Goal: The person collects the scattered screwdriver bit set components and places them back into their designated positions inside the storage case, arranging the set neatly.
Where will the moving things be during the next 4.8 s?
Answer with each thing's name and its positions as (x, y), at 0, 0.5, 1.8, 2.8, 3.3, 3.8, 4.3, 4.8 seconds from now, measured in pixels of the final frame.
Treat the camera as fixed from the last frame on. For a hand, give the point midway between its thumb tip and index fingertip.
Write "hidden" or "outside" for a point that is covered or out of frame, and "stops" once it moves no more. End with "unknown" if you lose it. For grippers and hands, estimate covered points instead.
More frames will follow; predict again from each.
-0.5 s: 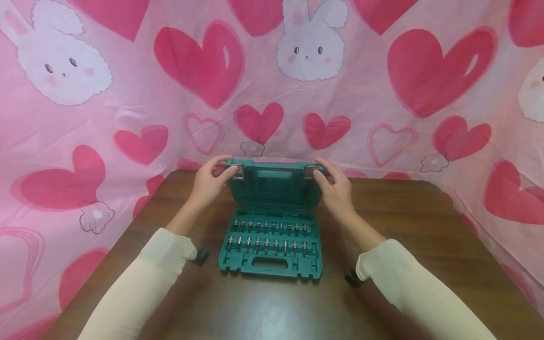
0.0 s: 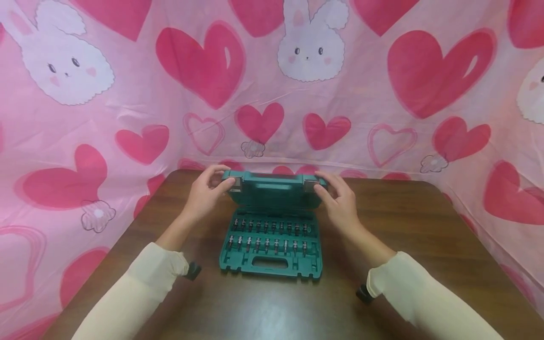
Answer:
left hand: (230, 175) (229, 181) (234, 203) (237, 226) (239, 231) (241, 233) stops
right hand: (316, 179) (317, 186) (312, 208) (307, 233) (306, 239) (306, 242) (302, 239) (302, 239)

